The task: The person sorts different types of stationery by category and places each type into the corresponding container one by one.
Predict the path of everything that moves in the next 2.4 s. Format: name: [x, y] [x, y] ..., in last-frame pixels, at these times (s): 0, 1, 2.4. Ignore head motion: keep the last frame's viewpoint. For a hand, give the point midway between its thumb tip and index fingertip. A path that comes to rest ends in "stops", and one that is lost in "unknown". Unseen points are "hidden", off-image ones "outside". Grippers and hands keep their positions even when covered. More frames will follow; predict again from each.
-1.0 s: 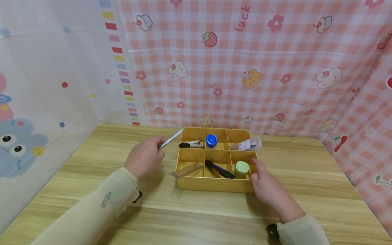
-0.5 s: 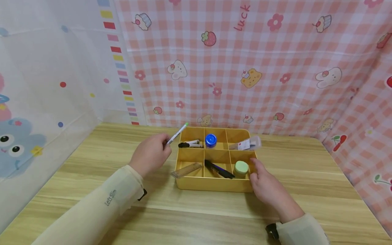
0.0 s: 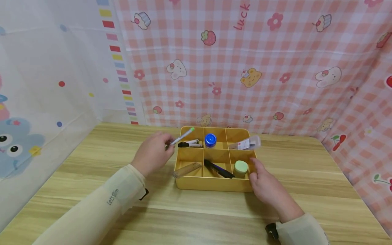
white pen with green cap: [182, 137] [172, 138] hidden

